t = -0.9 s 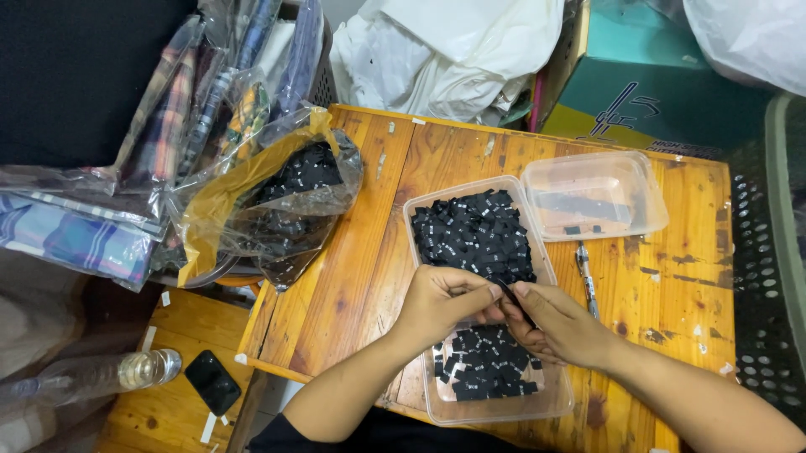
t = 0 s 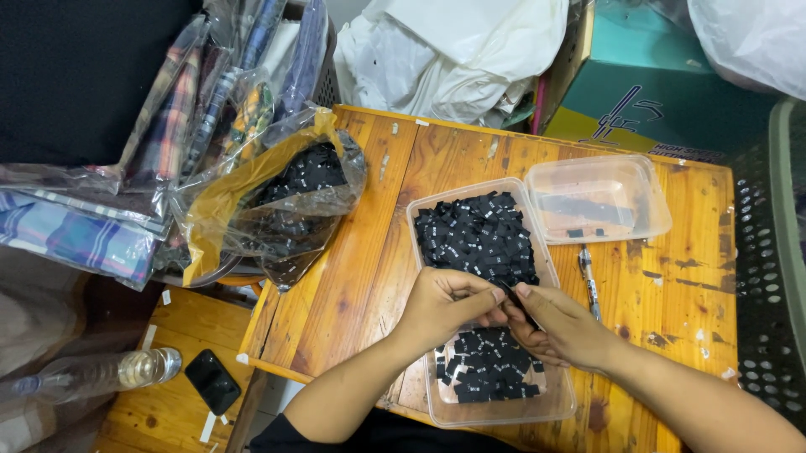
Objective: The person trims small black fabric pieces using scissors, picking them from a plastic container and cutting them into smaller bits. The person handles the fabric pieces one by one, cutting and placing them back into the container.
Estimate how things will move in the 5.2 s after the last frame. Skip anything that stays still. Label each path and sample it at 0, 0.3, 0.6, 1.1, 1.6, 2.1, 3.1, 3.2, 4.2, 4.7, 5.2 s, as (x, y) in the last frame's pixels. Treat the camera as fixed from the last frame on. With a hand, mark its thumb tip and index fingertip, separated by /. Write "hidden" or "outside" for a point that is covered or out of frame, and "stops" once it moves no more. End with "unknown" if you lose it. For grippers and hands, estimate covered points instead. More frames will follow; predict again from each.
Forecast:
black thread snips: (519, 306) (518, 306) (518, 306) (516, 306) (548, 287) (555, 276) (521, 306) stops
right hand: (522, 282)/(522, 327) (521, 283)/(518, 327) (522, 281)/(521, 328) (522, 283)/(521, 327) (516, 297)/(511, 278) (532, 280)/(520, 279) (524, 282)/(516, 323) (520, 282)/(522, 324) (523, 279)/(532, 326) (526, 280)/(525, 325) (519, 283)/(528, 327)

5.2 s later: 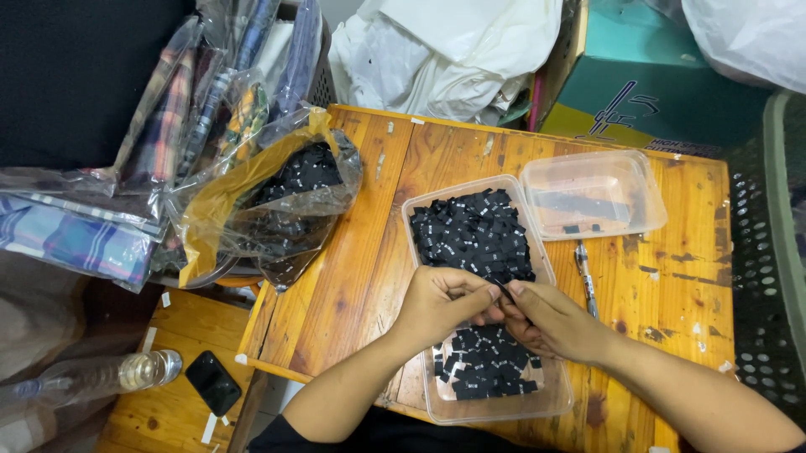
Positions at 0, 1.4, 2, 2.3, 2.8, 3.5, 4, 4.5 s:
black thread snips: (514, 303) (553, 273) (556, 299) (544, 315) (551, 300) (556, 291) (555, 291) (557, 279)
small black fabric label: (496, 286) (503, 293) (510, 311) hidden hidden hidden hidden hidden
small black fabric label: hidden hidden hidden hidden hidden (451, 253) (513, 288) (496, 297)
left hand: (498, 294)/(505, 292) (501, 297)/(506, 291) (481, 280)/(492, 274) (441, 242)/(448, 229) (445, 274)/(441, 262) (453, 259)/(455, 258) (497, 297)/(497, 304) (491, 298)/(491, 302)
right hand: (515, 279)/(524, 323) (530, 275)/(518, 280) (516, 311)/(519, 306) (503, 325)/(503, 319) (514, 292)/(516, 295) (521, 283)/(518, 284) (517, 303)/(514, 287) (525, 285)/(517, 287)

